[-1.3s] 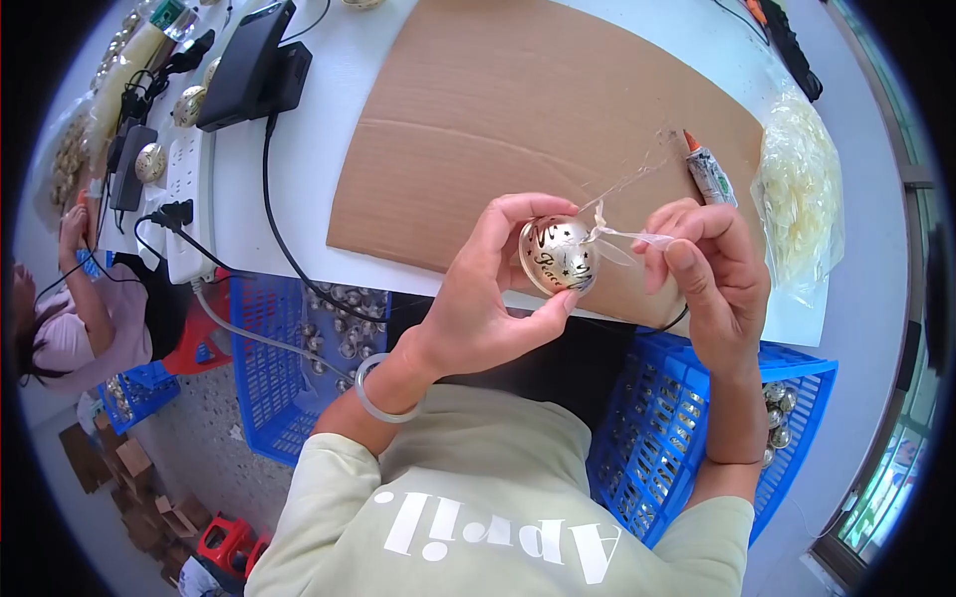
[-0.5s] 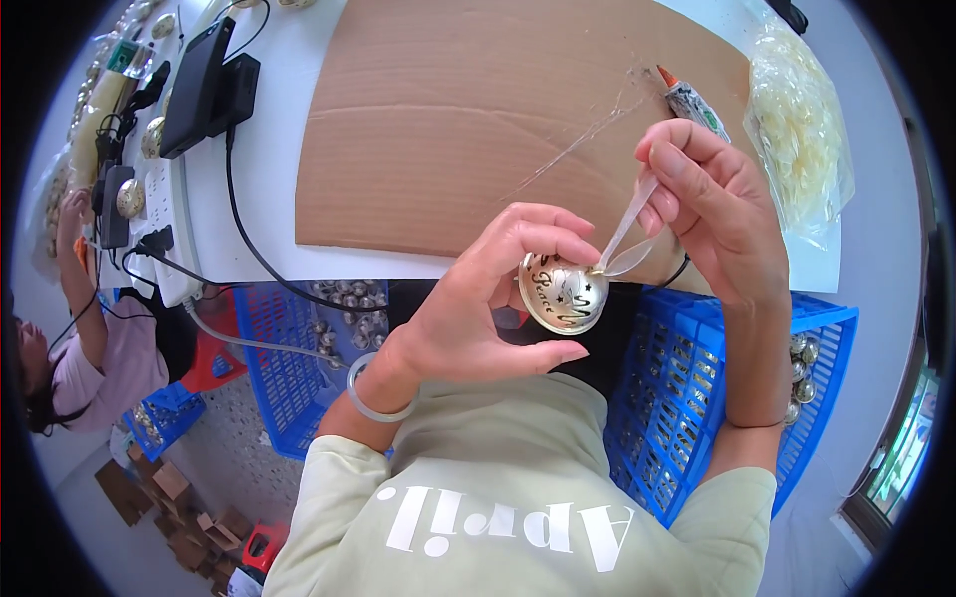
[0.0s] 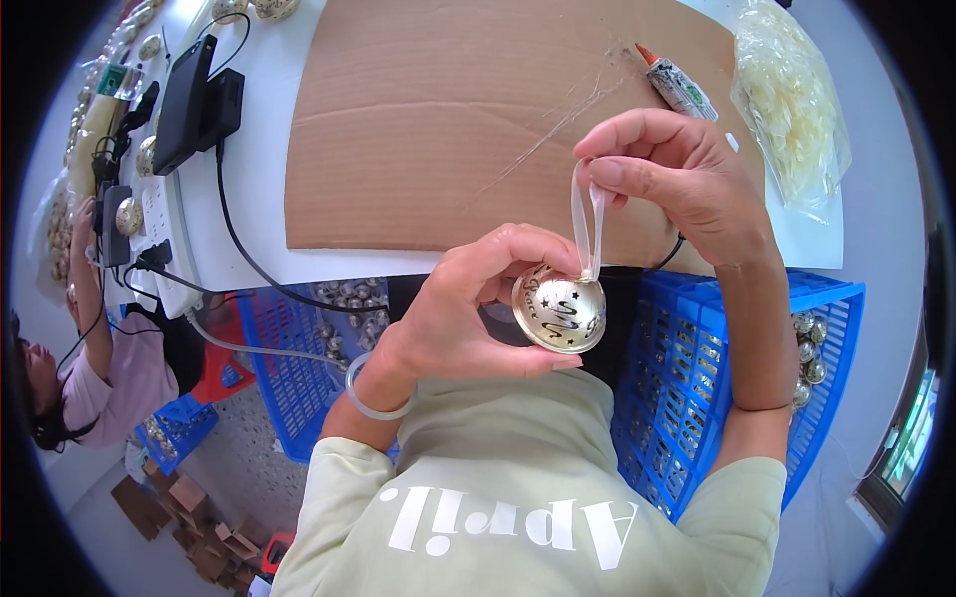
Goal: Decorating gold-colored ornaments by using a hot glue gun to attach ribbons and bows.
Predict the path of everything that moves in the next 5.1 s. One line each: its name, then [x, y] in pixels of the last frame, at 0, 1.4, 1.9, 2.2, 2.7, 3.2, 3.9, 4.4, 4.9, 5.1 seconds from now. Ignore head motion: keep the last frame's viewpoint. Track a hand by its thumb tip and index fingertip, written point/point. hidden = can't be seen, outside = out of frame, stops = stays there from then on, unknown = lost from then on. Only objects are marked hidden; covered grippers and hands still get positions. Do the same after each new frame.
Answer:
gold bell ornament: [560, 309] [436, 184] [456, 176] [457, 178] [459, 180] [475, 172] [524, 154] [510, 162] [485, 177] [475, 177]
white and orange hot glue gun: [687, 97] [690, 104] [651, 157] [644, 156] [653, 159] [675, 184] [687, 110] stops
sheer cream ribbon bow: hidden hidden hidden hidden hidden hidden hidden [801, 116] [593, 173] [571, 169]
left hand: [562, 368]/[576, 269] [471, 217]/[423, 135] [491, 211]/[445, 132] [493, 213]/[448, 133] [493, 213]/[448, 135] [507, 209]/[466, 125] [544, 193]/[509, 111] [530, 198]/[495, 117] [514, 213]/[472, 129] [506, 214]/[460, 129]
right hand: [599, 167]/[578, 146] [687, 171]/[675, 151] [646, 222]/[621, 185] [635, 214]/[615, 184] [638, 212]/[620, 188] [660, 225]/[660, 186] [790, 130]/[791, 110] [814, 114]/[802, 105] [628, 171]/[622, 152] [640, 172]/[607, 136]

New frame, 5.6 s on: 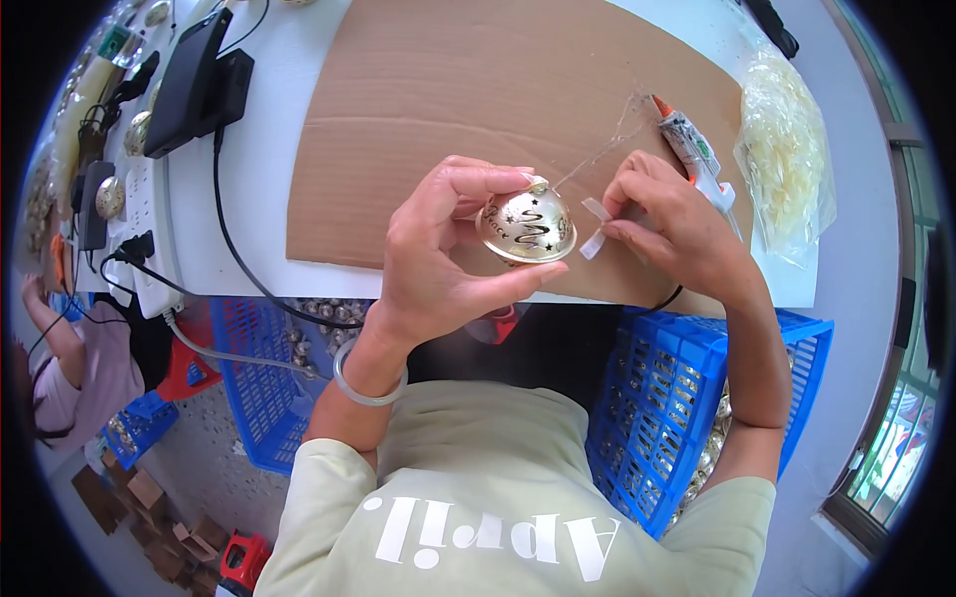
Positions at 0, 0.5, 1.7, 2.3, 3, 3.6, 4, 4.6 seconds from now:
gold bell ornament: [527, 225] [530, 237] [530, 238] [560, 244] [360, 339] hidden hidden hidden
gold bell ornament: hidden hidden hidden hidden [720, 351] [766, 299] [549, 274] [557, 251]
sheer cream ribbon bow: [603, 225] [564, 212] [558, 209] [587, 218] hidden hidden hidden hidden
left hand: [551, 263]/[522, 179] [557, 277]/[532, 190] [557, 274]/[531, 193] [571, 283]/[558, 201] [367, 355]/[345, 326] [404, 388]/[411, 355] [567, 341]/[589, 220] [576, 290]/[548, 156]
right hand: [617, 220]/[618, 207] [581, 215]/[577, 205] [597, 236]/[570, 208] [657, 245]/[648, 216] [712, 359]/[726, 344] [797, 320]/[756, 252] [590, 237]/[546, 217] [655, 219]/[651, 215]

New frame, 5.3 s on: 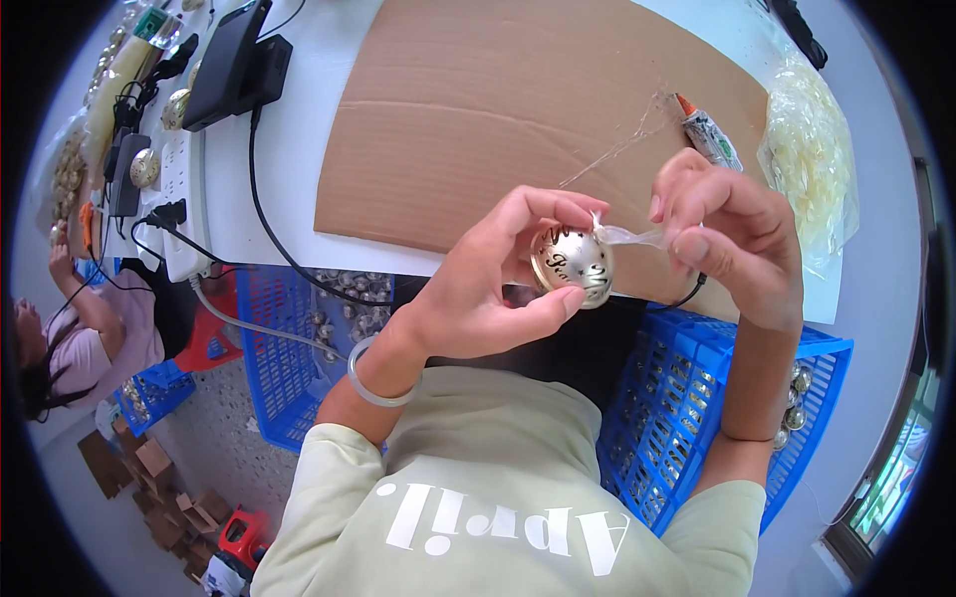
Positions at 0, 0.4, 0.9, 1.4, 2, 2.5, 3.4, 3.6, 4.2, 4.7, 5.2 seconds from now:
gold bell ornament: [572, 267] [582, 285] [597, 302] [597, 329] [608, 326] [602, 300] [548, 213] [554, 211] [546, 216] stops
white and orange hot glue gun: [715, 146] [715, 146] [715, 146] [715, 146] [715, 146] [715, 146] [736, 176] [733, 187] [696, 221] stops
left hand: [578, 306]/[578, 208] [590, 329]/[596, 227] [590, 325]/[624, 253] [568, 382]/[618, 300] [602, 374]/[623, 291] [597, 349]/[613, 247] [556, 243]/[559, 167] [565, 240]/[561, 164] [556, 246]/[548, 167] [554, 250]/[549, 174] [553, 248]/[549, 176]
right hand: [677, 243]/[680, 239] [719, 220]/[704, 225] [721, 212]/[705, 226] [719, 238]/[707, 241] [657, 183]/[647, 187] [641, 174]/[643, 180] [726, 260]/[722, 191] [722, 274]/[717, 204] [703, 283]/[698, 222] [699, 278]/[696, 221] [695, 280]/[699, 228]

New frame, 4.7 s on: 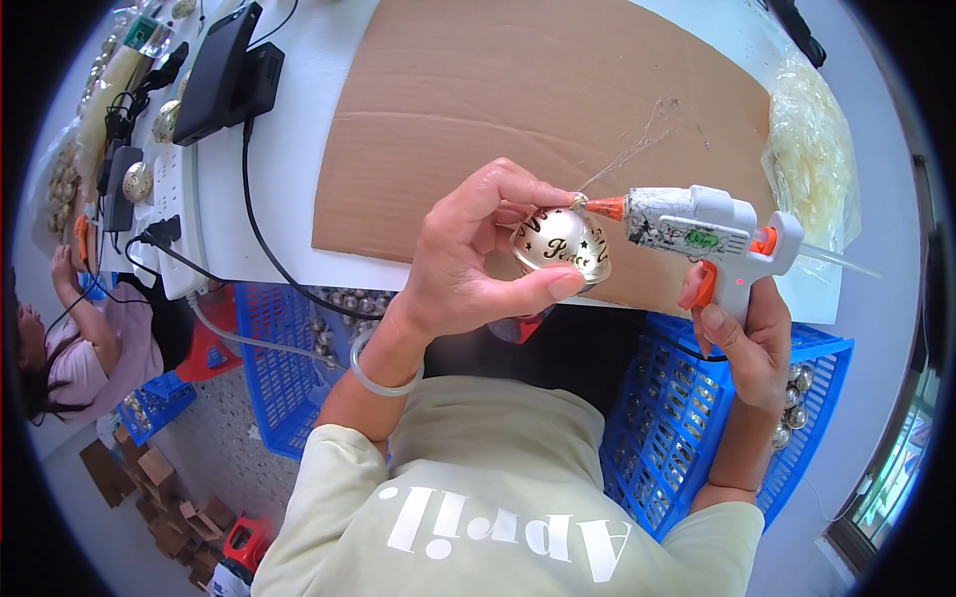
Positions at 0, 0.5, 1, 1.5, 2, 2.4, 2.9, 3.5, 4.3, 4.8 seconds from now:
gold bell ornament: [562, 248] [562, 247] [563, 249] [580, 245] [614, 236] [625, 231] [605, 232] [567, 252] [566, 266] [559, 261]
white and orange hot glue gun: [705, 234] [707, 237] [711, 236] [730, 233] [742, 182] [733, 180] stops
sheer cream ribbon bow: hidden hidden hidden hidden hidden hidden [807, 207] [694, 268] [596, 228] [591, 225]
left hand: [571, 279]/[567, 200] [570, 277]/[567, 202] [570, 279]/[567, 204] [585, 275]/[587, 197] [617, 279]/[604, 188] [626, 270]/[616, 182] [606, 271]/[598, 179] [569, 286]/[572, 202] [573, 305]/[581, 218] [570, 301]/[573, 212]
right hand: [713, 306]/[710, 244] [708, 306]/[712, 251] [711, 304]/[717, 250] [728, 297]/[736, 240] [770, 223]/[735, 221] [801, 208]/[804, 199] [816, 198]/[811, 197] [715, 237]/[712, 216] [608, 239]/[631, 193] [642, 253]/[610, 227]

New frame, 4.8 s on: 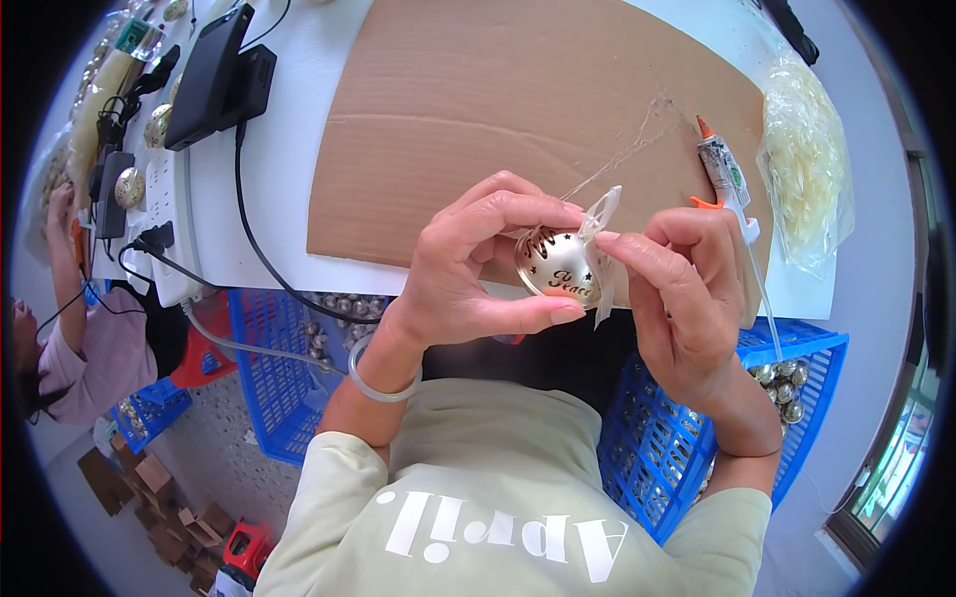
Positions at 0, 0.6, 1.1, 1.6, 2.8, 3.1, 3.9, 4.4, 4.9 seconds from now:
gold bell ornament: [560, 267] [559, 265] [592, 290] [403, 349] hidden hidden hidden hidden hidden
gold bell ornament: hidden hidden hidden hidden [575, 186] [591, 218] [580, 252] [574, 259] [577, 267]
sheer cream ribbon bow: [592, 231] [587, 230] [618, 251] hidden hidden hidden hidden hidden hidden
left hand: [571, 307]/[574, 218] [568, 307]/[574, 216] [588, 326]/[600, 236] [399, 351]/[377, 324] [589, 249]/[543, 129] [590, 266]/[588, 157] [599, 285]/[600, 189] [605, 296]/[585, 212] [604, 303]/[573, 229]
right hand: [643, 258]/[612, 234] [633, 259]/[602, 236] [773, 295]/[795, 267] [746, 361]/[757, 342] [640, 200]/[579, 173] [631, 213]/[635, 179] [707, 208]/[680, 203] [694, 244]/[680, 222] [714, 270]/[709, 231]

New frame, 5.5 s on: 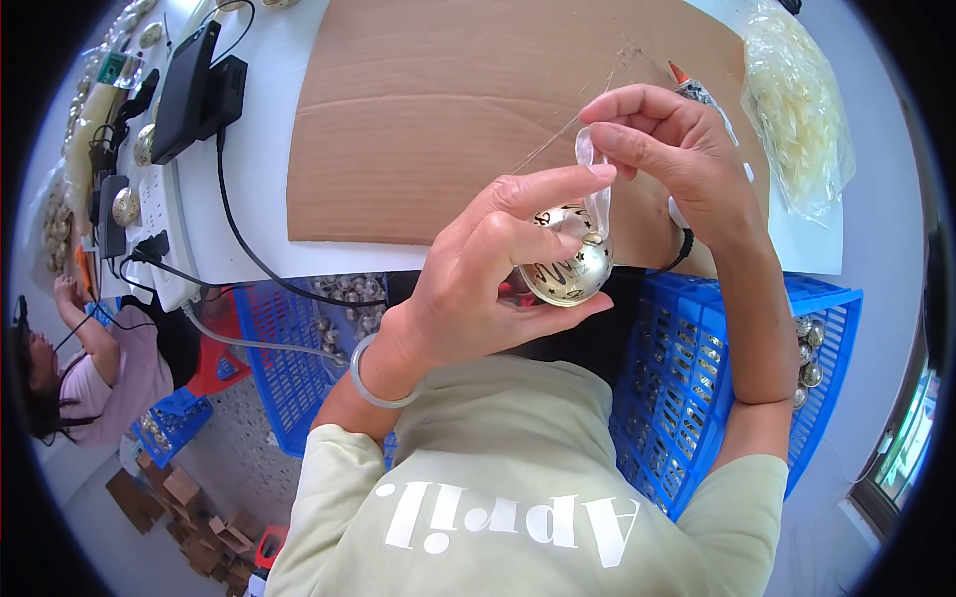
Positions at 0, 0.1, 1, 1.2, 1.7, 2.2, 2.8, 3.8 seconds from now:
gold bell ornament: [566, 258] [560, 260] [468, 190] [475, 183] [475, 178] [474, 179] [471, 179] [502, 162]
white and orange hot glue gun: [705, 104] [705, 104] [714, 118] [746, 120] [671, 185] [672, 184] [674, 181] [728, 190]
left hand: [598, 297]/[582, 237] [594, 300]/[558, 247] [514, 217]/[452, 168] [522, 212]/[461, 161] [521, 207]/[461, 159] [520, 210]/[460, 152] [516, 206]/[456, 163] [546, 196]/[489, 145]
right hand: [600, 130]/[582, 118] [589, 136]/[569, 124] [718, 167]/[699, 161] [738, 190]/[722, 148] [665, 254]/[647, 206] [653, 252]/[643, 207] [658, 252]/[647, 207] [701, 250]/[730, 197]

